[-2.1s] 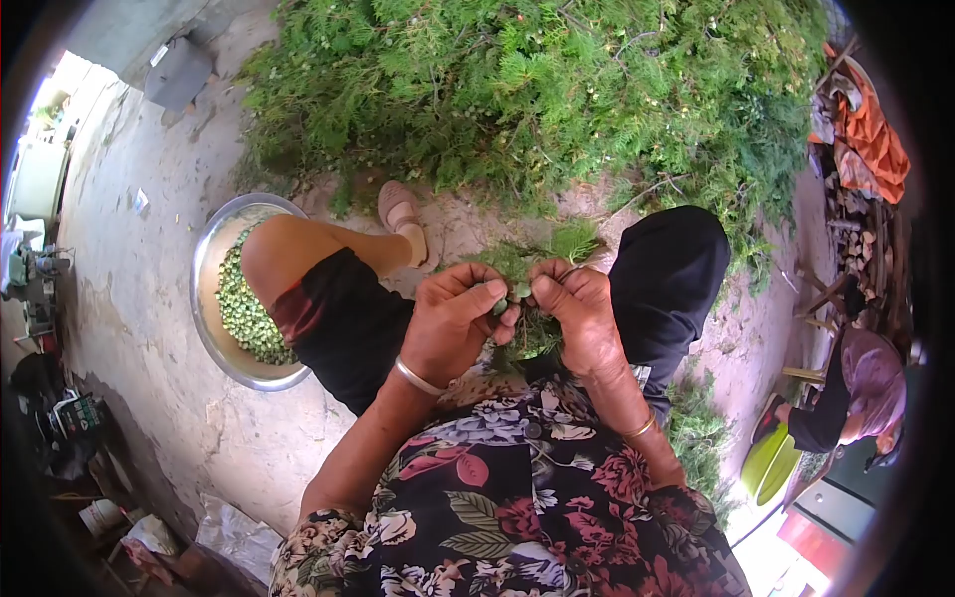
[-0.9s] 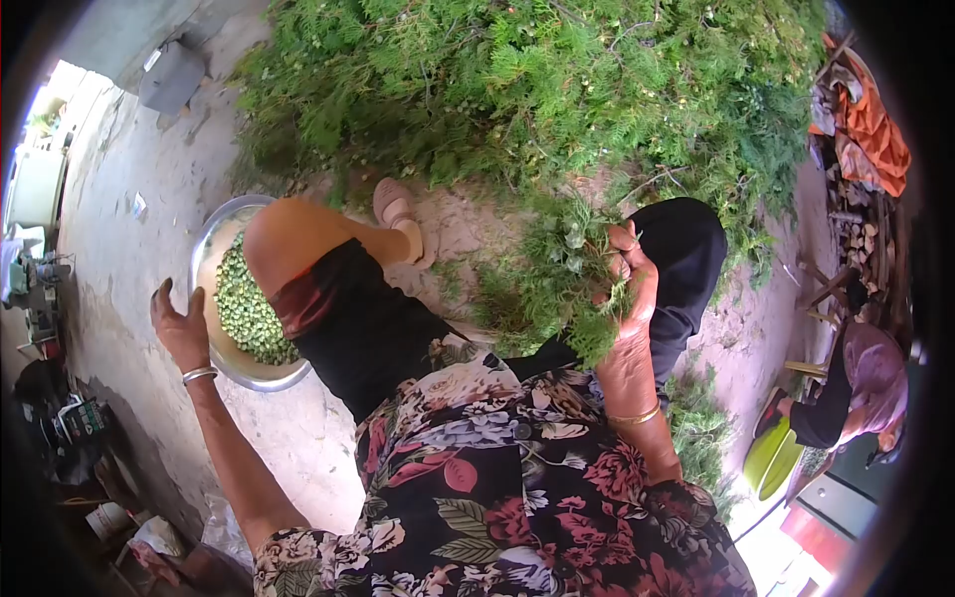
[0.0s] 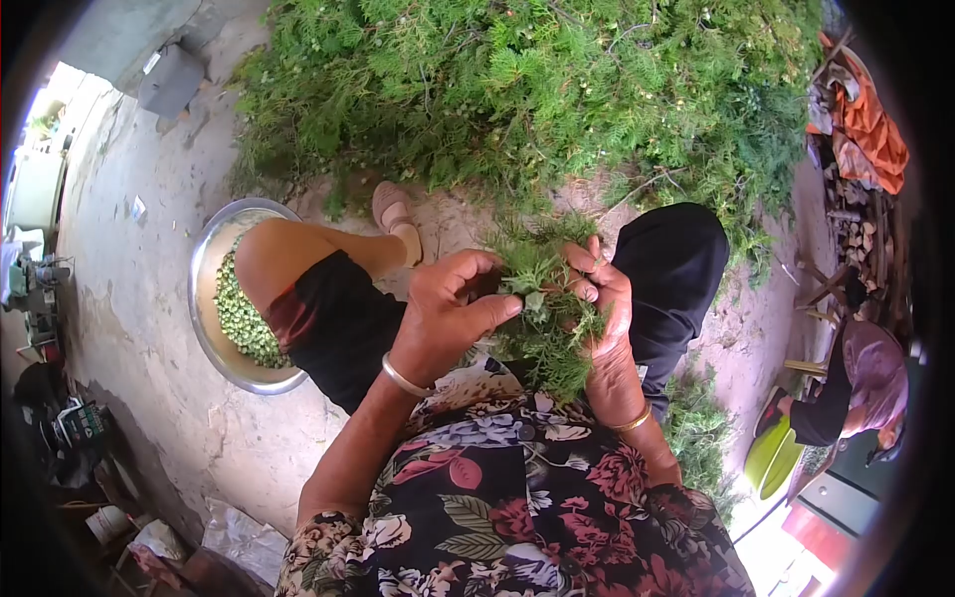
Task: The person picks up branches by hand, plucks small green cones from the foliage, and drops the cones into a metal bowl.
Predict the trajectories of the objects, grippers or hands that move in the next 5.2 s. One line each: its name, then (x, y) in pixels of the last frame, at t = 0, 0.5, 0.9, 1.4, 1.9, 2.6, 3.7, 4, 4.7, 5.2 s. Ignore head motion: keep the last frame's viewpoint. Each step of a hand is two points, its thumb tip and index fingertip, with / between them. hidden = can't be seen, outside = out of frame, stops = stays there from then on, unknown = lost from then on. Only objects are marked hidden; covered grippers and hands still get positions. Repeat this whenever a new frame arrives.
small green cypress sprig: (543, 301) (524, 292) (515, 292) (513, 287) (535, 299) (545, 309) (551, 298) (545, 297) (550, 298) (560, 300)
handful of small green cones: hidden hidden hidden hidden hidden hidden (467, 297) (459, 290) (444, 277) hidden
left hand: (508, 301)/(502, 277) (489, 282)/(487, 271) (470, 265)/(475, 253) (455, 263)/(450, 257) (453, 256)/(464, 248) (518, 316)/(499, 298) (451, 296)/(470, 274) (444, 286)/(458, 263) (453, 266)/(460, 254) (524, 322)/(532, 298)
right hand: (601, 239)/(592, 265) (565, 258)/(542, 238) (524, 281)/(518, 275) (531, 281)/(531, 282) (566, 281)/(566, 289) (566, 281)/(562, 279) (600, 250)/(592, 252) (597, 252)/(587, 257) (605, 260)/(584, 261) (591, 255)/(570, 263)

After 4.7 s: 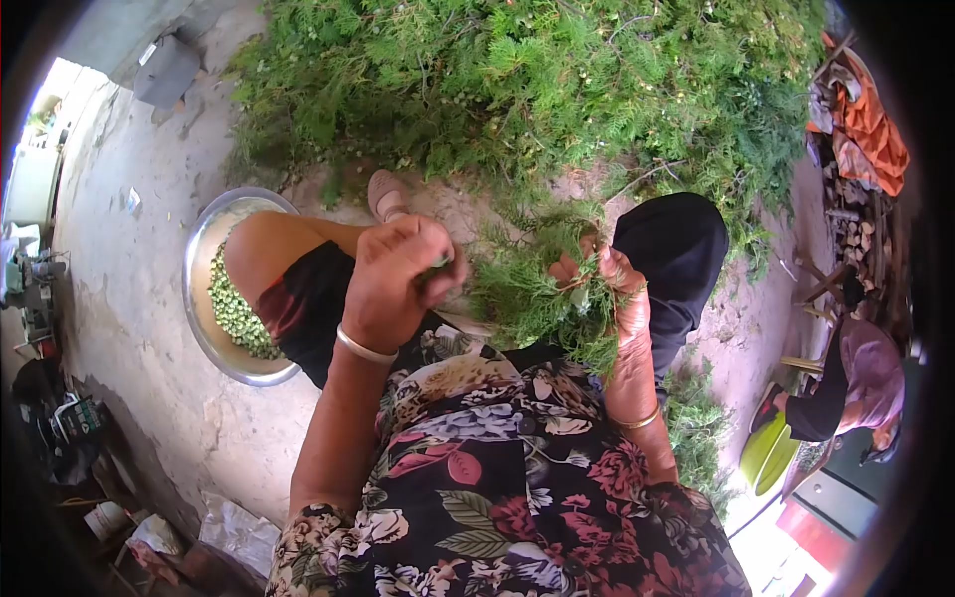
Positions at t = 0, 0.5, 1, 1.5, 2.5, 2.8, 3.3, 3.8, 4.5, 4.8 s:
small green cypress sprig: (549, 287) (560, 289) (538, 283) (540, 280) (542, 274) (531, 282) (529, 305) (537, 314) (552, 282) (541, 285)
handful of small green cones: (440, 264) hidden hidden hidden (477, 302) (479, 299) hidden hidden hidden hidden
left hand: (449, 252)/(457, 240) (522, 311)/(531, 286) (457, 248)/(445, 250) (507, 301)/(501, 281) (459, 280)/(468, 280) (482, 264)/(486, 272) (510, 275)/(502, 271) (510, 271)/(514, 264) (527, 292)/(515, 279) (509, 296)/(496, 283)
right hand: (606, 248)/(584, 250) (592, 243)/(569, 251) (584, 249)/(581, 250) (578, 244)/(568, 244) (582, 238)/(558, 241) (564, 248)/(548, 244) (514, 283)/(516, 270) (533, 285)/(525, 281) (583, 245)/(571, 240) (570, 248)/(554, 245)

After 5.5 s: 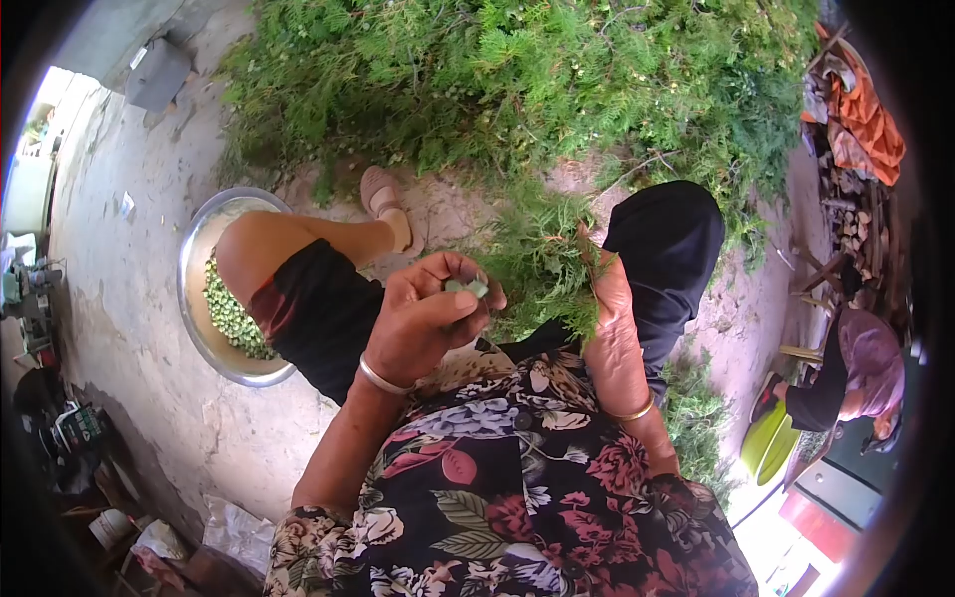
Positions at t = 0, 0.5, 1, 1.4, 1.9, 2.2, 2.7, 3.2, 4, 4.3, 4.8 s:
small green cypress sprig: (543, 266) (543, 270) (532, 270) (539, 281) (539, 277) (537, 275) (517, 278) (535, 272) (533, 268) stops
handful of small green cones: (467, 290) hidden hidden hidden hidden hidden hidden (403, 256) hidden hidden hidden
left hand: (467, 291)/(476, 280) (522, 300)/(516, 286) (516, 275)/(504, 267) (488, 286)/(494, 287) (480, 260)/(485, 257) (503, 282)/(513, 260) (502, 269)/(501, 257) (402, 235)/(415, 222) (507, 265)/(507, 255) (512, 270)/(511, 256) (499, 272)/(498, 268)
right hand: (584, 225)/(564, 226) (576, 230)/(555, 231) (565, 228)/(547, 227) (578, 231)/(547, 243) (603, 231)/(564, 232) (575, 229)/(547, 234) (536, 265)/(523, 258) (566, 259)/(559, 240) (568, 254)/(550, 237) (560, 255)/(544, 238) (550, 260)/(542, 249)

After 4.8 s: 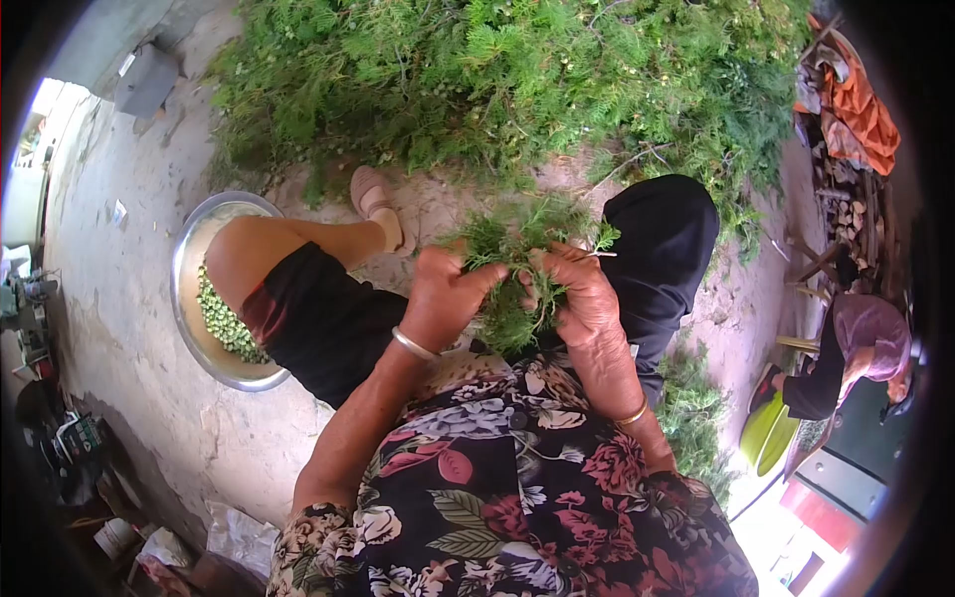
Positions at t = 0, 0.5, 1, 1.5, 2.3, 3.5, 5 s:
small green cypress sprig: (519, 266) (555, 262) (542, 257) (539, 260) (645, 226) hidden hidden
handful of small green cones: hidden (478, 289) hidden hidden (478, 291) (518, 287) hidden
left hand: (489, 271)/(488, 268) (486, 255)/(492, 257) (521, 273)/(528, 269) (520, 286)/(524, 291) (479, 261)/(496, 254) (480, 228)/(546, 247) (190, 324)/(173, 309)
right hand: (541, 259)/(533, 247) (605, 233)/(583, 230) (573, 240)/(563, 235) (576, 246)/(562, 239) (673, 228)/(670, 222) (579, 290)/(596, 238) (592, 243)/(592, 242)

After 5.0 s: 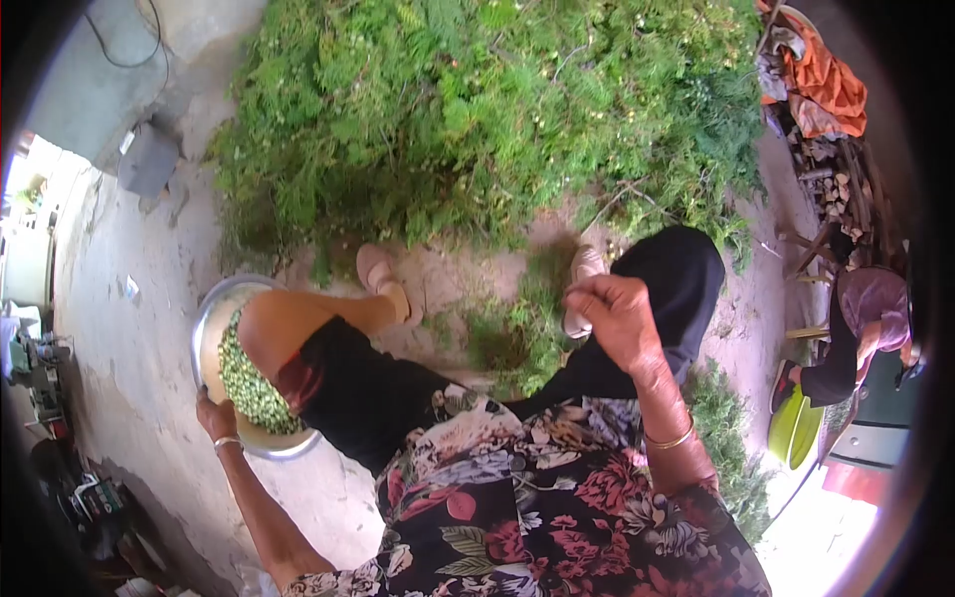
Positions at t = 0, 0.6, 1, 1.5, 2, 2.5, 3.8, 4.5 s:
large fan-shaped cypress branch: hidden hidden hidden (470, 175) (491, 138) (475, 66) (437, 46) (450, 48)
left hand: (218, 399)/(200, 385) (407, 184)/(403, 175) (476, 233)/(471, 231) (465, 195)/(468, 200) (474, 172)/(474, 181) (442, 126)/(435, 122) (450, 85)/(434, 74) (427, 65)/(429, 61)
right hand: (572, 298)/(573, 296) (550, 142)/(564, 147) (581, 139)/(584, 131) (588, 131)/(593, 128) (571, 119)/(578, 130) (535, 109)/(542, 116) (477, 90)/(475, 99) (486, 93)/(485, 103)

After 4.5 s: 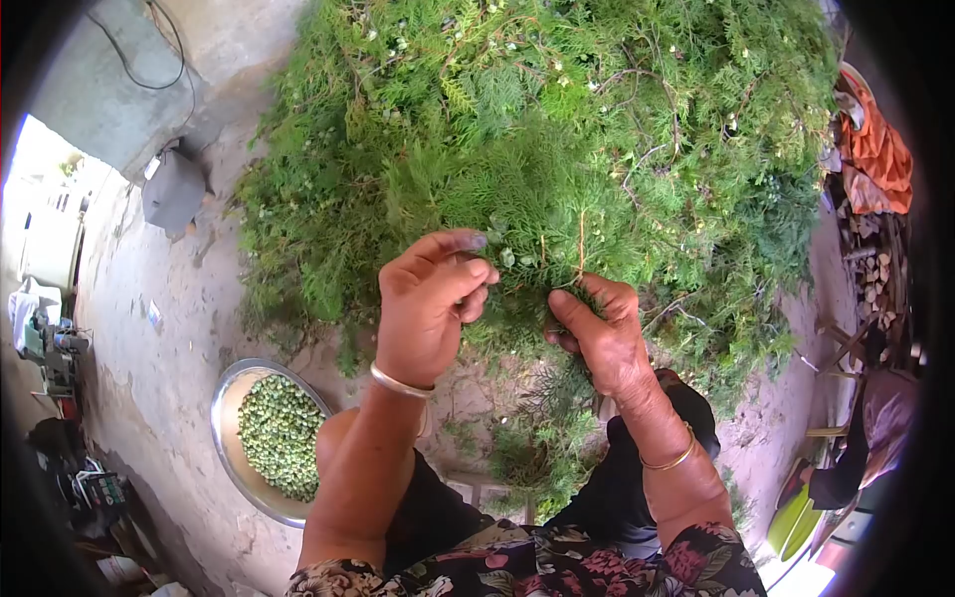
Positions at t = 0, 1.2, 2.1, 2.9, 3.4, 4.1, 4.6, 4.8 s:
large fan-shaped cypress branch: (510, 206) (506, 210) (513, 228) (484, 217) (485, 226) (499, 221) (501, 207) (488, 213)
handful of small green cones: (504, 251) hidden hidden hidden hidden (416, 261) hidden hidden
left hand: (475, 260)/(479, 242) (472, 245)/(479, 249) (525, 288)/(512, 276) (498, 267)/(485, 243) (487, 270)/(467, 253) (402, 224)/(430, 224) (538, 292)/(522, 279) (536, 290)/(530, 297)
right hand: (553, 295)/(549, 309) (550, 305)/(556, 319) (547, 317)/(557, 325) (559, 308)/(567, 325) (551, 313)/(574, 331) (567, 296)/(573, 316) (584, 278)/(585, 294) (582, 281)/(586, 301)

